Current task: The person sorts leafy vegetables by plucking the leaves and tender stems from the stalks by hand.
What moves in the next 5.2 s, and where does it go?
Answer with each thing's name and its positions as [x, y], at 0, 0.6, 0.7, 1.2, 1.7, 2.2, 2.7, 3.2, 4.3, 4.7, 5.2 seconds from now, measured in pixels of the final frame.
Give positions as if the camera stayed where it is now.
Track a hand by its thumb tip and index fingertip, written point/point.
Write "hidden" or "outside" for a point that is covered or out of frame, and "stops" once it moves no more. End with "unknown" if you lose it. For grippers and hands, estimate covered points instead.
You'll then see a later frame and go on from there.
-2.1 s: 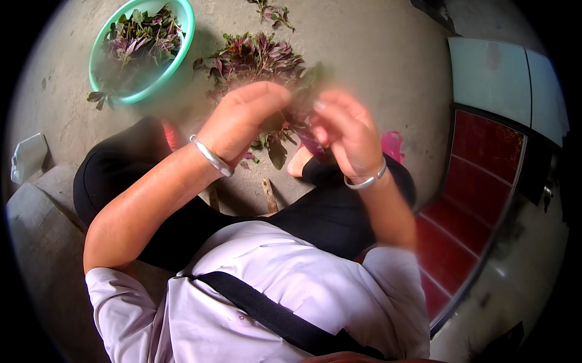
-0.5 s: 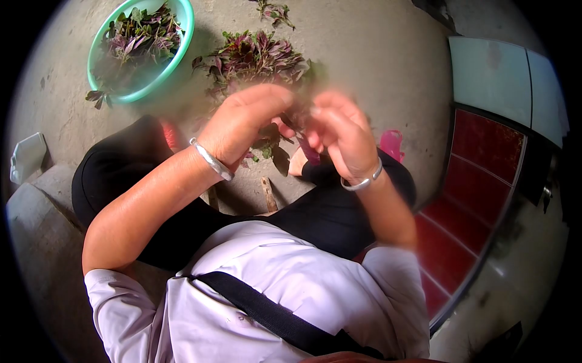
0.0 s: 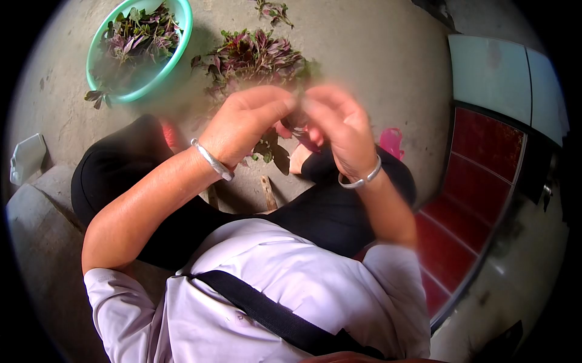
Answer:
leafy amaranth stalk: [298, 107] [306, 108] [307, 108] [291, 102] [289, 95] [291, 101] [291, 105] [291, 106] [290, 107] [291, 109] [297, 110]
left hand: [292, 103]/[298, 108] [294, 110]/[300, 109] [302, 116]/[307, 112] [278, 82]/[283, 86] [275, 82]/[280, 80] [288, 104]/[292, 96] [291, 104]/[294, 101] [289, 95]/[291, 104] [296, 106]/[297, 111] [295, 104]/[297, 110] [294, 112]/[299, 109]
right hand: [311, 102]/[308, 99] [320, 96]/[316, 94] [321, 95]/[317, 94] [336, 97]/[332, 92] [327, 111]/[326, 103] [327, 110]/[326, 103] [326, 114]/[325, 103] [327, 115]/[323, 104] [307, 114]/[309, 109] [315, 107]/[309, 107] [320, 102]/[309, 104]

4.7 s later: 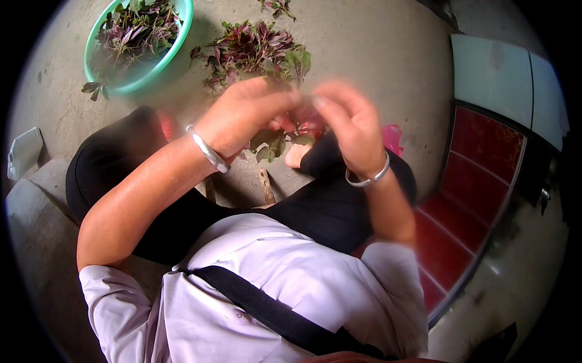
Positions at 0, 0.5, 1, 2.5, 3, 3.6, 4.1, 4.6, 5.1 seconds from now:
left hand: [299, 97]/[300, 103] [297, 106]/[302, 102] [307, 103]/[311, 99] [298, 105]/[295, 96] [290, 89]/[290, 88] [292, 94]/[291, 92] [296, 98]/[293, 94] [288, 92]/[288, 91] [291, 91]/[296, 96]
right hand: [319, 100]/[313, 100] [325, 95]/[313, 98] [323, 109]/[321, 88] [314, 103]/[312, 101] [318, 101]/[313, 99] [314, 97]/[307, 102] [306, 99]/[306, 101] [315, 107]/[309, 100] [309, 103]/[305, 102]

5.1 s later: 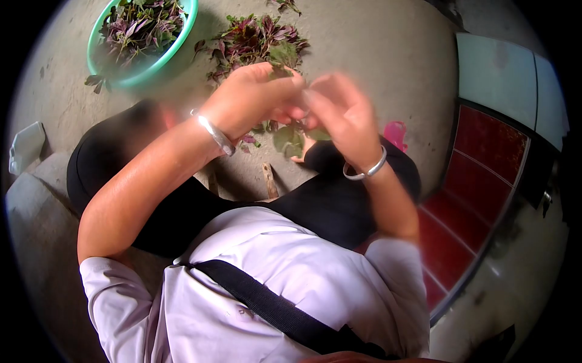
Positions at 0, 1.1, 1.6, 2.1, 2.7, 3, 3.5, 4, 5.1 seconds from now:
leafy amaranth stalk: [296, 94] [306, 88] [306, 87] [307, 85] [302, 88] [307, 87] [304, 89] [326, 88] [332, 74]
left hand: [298, 81]/[302, 87] [305, 93]/[303, 83] [303, 94]/[305, 87] [302, 88]/[303, 87] [303, 85]/[302, 90] [302, 82]/[303, 89] [300, 81]/[301, 91] [263, 49]/[266, 47] [288, 82]/[285, 82]
right hand: [316, 93]/[312, 92] [327, 82]/[329, 86] [333, 81]/[330, 86] [334, 80]/[331, 85] [309, 97]/[316, 86] [319, 89]/[319, 86] [309, 93]/[314, 84] [350, 72]/[342, 76] [331, 80]/[334, 73]

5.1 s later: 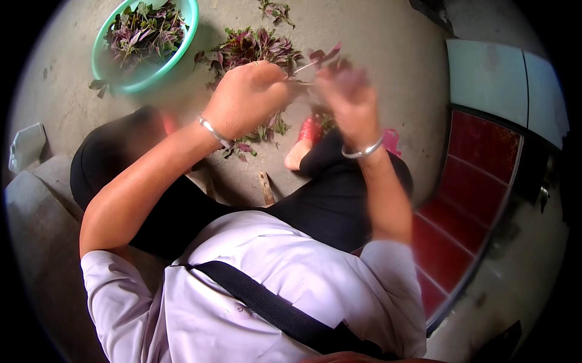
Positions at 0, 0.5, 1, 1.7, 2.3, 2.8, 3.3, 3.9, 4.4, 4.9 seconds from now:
leafy amaranth stalk: [320, 77] [330, 78] [324, 74] [412, 125] hidden hidden hidden hidden hidden hidden
amaranth stalk with long purple leaves: hidden hidden hidden hidden hidden hidden [265, 57] [277, 14] [280, 42] [279, 54]
left hand: [282, 85]/[279, 86] [276, 75]/[283, 81] [268, 51]/[273, 54] [233, 61]/[238, 56] [211, 108]/[216, 103] [239, 144]/[248, 123] [236, 134]/[244, 111] [258, 60]/[261, 49] [272, 65]/[279, 53] [276, 91]/[280, 80]
right hand: [319, 83]/[323, 77] [362, 66]/[363, 61] [318, 74]/[314, 66] [407, 126]/[406, 127] [394, 128]/[391, 124] [278, 64]/[276, 65] [261, 62]/[260, 67] [305, 53]/[287, 56] [299, 81]/[281, 78] [347, 65]/[333, 54]

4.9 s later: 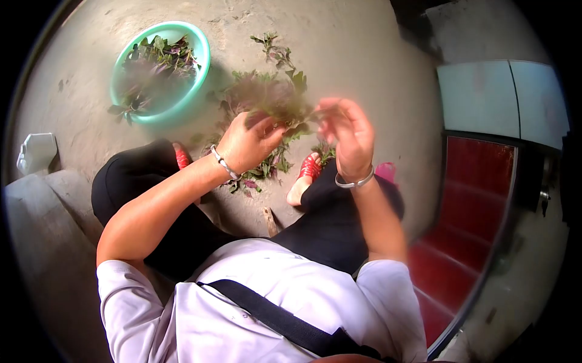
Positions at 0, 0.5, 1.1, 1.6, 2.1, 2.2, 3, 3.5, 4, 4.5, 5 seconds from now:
amaranth stalk with long purple leaves: [284, 102] [290, 123] [296, 130] [286, 115] [267, 103] [268, 102] [262, 105] [258, 103] [255, 105] [255, 111] [274, 125]
left hand: [281, 132]/[285, 124] [291, 151]/[303, 139] [289, 152]/[294, 157] [284, 144]/[284, 149] [279, 113]/[280, 119] [279, 114]/[279, 119] [275, 113]/[274, 113] [272, 114]/[270, 114] [276, 108]/[280, 111] [268, 115]/[268, 109] [281, 149]/[288, 140]
right hand: [337, 110]/[326, 101] [317, 129]/[305, 123] [318, 128]/[312, 123] [336, 114]/[335, 105] [288, 136]/[293, 134] [284, 137]/[290, 135] [299, 126]/[301, 126] [287, 128]/[287, 124] [298, 125]/[290, 125] [286, 146]/[283, 134] [295, 131]/[293, 122]

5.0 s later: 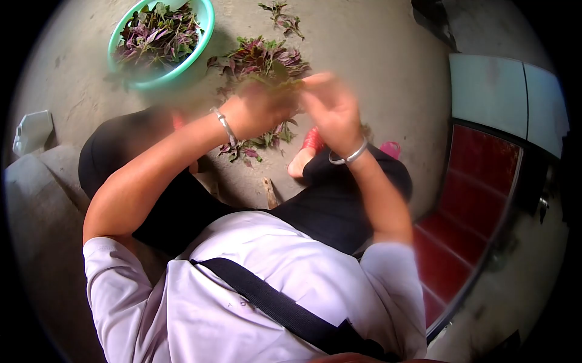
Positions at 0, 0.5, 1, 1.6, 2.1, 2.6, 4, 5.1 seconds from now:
amaranth stalk with long purple leaves: [282, 86] [334, 74] [323, 75] [345, 67] [322, 68] [319, 68] [363, 96] hidden
left hand: [288, 112]/[297, 103] [289, 90]/[300, 91] [301, 101]/[306, 97] [265, 114]/[262, 112] [302, 88]/[306, 89] [297, 95]/[299, 96] [274, 142]/[278, 124] [245, 137]/[253, 115]
right hand: [305, 93]/[303, 84] [344, 75]/[341, 74] [339, 74]/[333, 77] [355, 73]/[356, 70] [328, 82]/[332, 76] [322, 83]/[324, 79] [361, 109]/[364, 110] [268, 69]/[270, 72]

